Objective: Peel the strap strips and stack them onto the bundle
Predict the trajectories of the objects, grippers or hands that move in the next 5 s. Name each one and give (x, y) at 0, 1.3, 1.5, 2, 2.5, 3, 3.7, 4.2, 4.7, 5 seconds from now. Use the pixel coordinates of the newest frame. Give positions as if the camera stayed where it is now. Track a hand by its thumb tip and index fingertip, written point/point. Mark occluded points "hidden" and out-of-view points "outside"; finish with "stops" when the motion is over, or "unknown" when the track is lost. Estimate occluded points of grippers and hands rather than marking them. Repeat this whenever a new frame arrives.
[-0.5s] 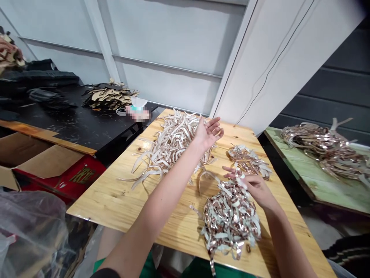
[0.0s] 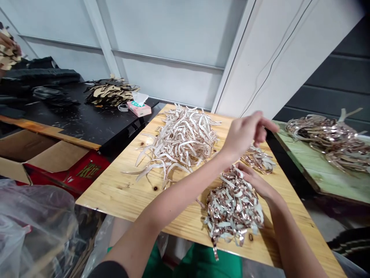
small bundle of rose-gold strap strips: (258, 160) (253, 149) (253, 150) (249, 148) (253, 150) (253, 145) (255, 148) stops
rose-gold strap strip with white backing: hidden hidden hidden hidden hidden hidden (258, 143) (250, 151) stops
left hand: (263, 114)/(276, 133) (243, 151)/(245, 154) (242, 149)/(244, 148) (239, 148)/(241, 148) (239, 148)/(242, 148) (248, 150)/(252, 143) (239, 141)/(250, 145) (252, 149)/(256, 157) (254, 147)/(257, 157) (254, 146)/(257, 154)
right hand: (236, 172)/(227, 171) (252, 155)/(252, 159) (253, 155)/(255, 150) (257, 148)/(257, 142) (264, 145)/(263, 145) (261, 151)/(259, 151) (273, 151)/(265, 150) (248, 156)/(247, 162) (251, 154)/(247, 163) (251, 156)/(245, 158)

